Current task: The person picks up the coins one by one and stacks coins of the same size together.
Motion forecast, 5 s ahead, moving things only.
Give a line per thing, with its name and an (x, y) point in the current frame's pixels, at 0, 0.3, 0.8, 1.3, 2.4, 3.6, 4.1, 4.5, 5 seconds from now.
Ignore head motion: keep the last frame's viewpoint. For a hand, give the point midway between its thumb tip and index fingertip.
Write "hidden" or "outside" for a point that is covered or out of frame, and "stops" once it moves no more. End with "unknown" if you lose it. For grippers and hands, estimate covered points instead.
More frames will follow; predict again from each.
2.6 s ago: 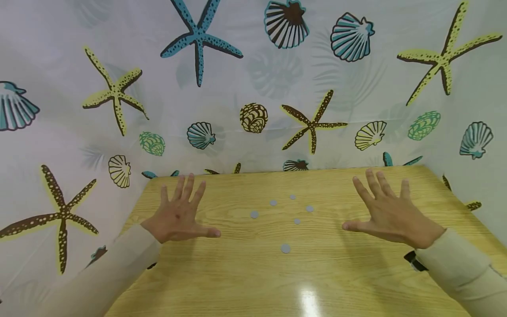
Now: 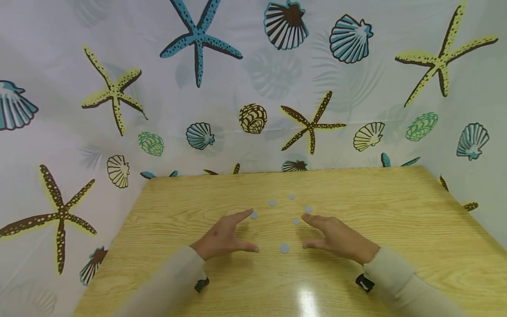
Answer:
large silver coin: (284, 248) (284, 248) (284, 248) (284, 248) (284, 248) (278, 250) (270, 255) (266, 258) (263, 259)
left hand: (258, 226) (260, 228) (266, 231) (271, 234) (280, 241) (278, 246) (271, 249) (267, 252) (263, 252)
right hand: (301, 227) (299, 230) (294, 234) (291, 233) (286, 242) (280, 248) (273, 252) (268, 255) (265, 257)

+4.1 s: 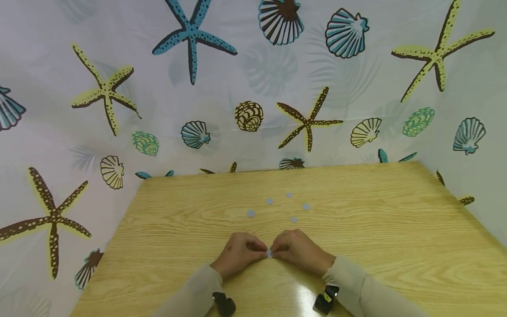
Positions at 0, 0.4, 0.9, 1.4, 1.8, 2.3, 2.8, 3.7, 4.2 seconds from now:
large silver coin: (269, 254) (264, 257) (261, 258) stops
left hand: (269, 248) (265, 251) (261, 251) (254, 229) (253, 215) (254, 211) (254, 212) (253, 212) (251, 216)
right hand: (272, 251) (266, 254) stops

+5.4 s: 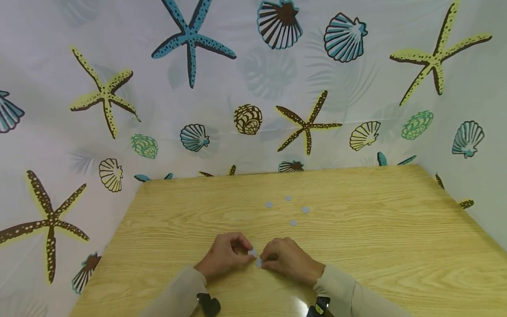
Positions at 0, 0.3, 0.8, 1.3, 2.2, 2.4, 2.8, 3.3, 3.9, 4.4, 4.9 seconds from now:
right hand: (262, 259) (262, 259) (262, 259) (263, 257) (263, 257) (263, 258) (263, 258) (266, 251) (273, 236) (272, 216) (272, 206)

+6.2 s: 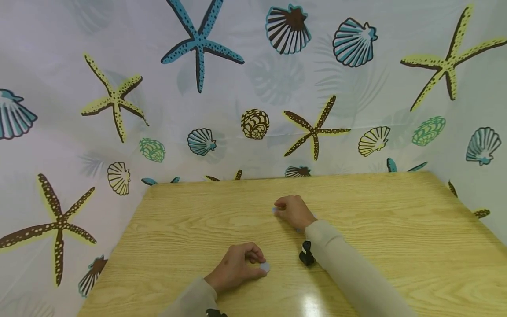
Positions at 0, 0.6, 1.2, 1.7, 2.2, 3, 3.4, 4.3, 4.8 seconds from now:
medium silver coin: (275, 210) (275, 211) (275, 213) (277, 215) (280, 217) (287, 228) (293, 234) (297, 250) (296, 256)
right hand: (275, 206) (274, 208) (274, 211) (275, 211) (281, 212) (286, 223) (292, 230) (295, 246) (295, 251)

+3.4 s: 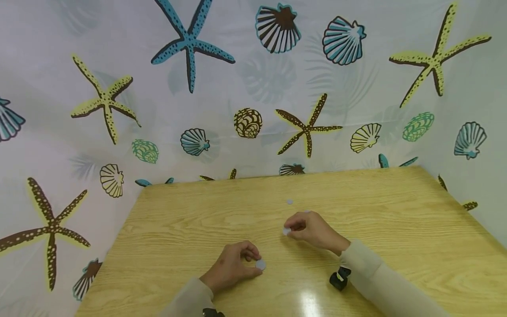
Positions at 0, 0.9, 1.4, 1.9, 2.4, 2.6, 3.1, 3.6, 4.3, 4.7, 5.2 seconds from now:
medium silver coin: (287, 232) (291, 247) (290, 253) (290, 258) (289, 263) (290, 264) (289, 265) stops
left hand: (262, 258) (262, 258) (262, 258) (264, 257) (268, 256) (273, 257) (277, 257) (281, 258) stops
right hand: (286, 228) (290, 243) (289, 248) (289, 253) (289, 258) stops

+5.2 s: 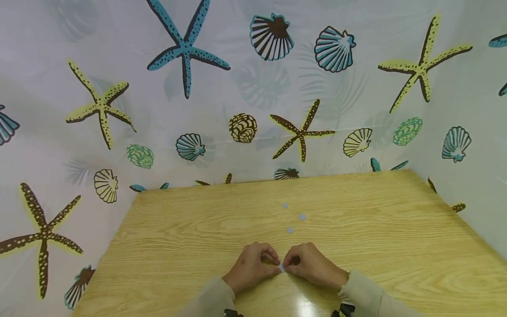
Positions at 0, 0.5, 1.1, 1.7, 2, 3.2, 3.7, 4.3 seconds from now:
right hand: (284, 264) (288, 254) (294, 236) (296, 226) (297, 223) (300, 216) stops

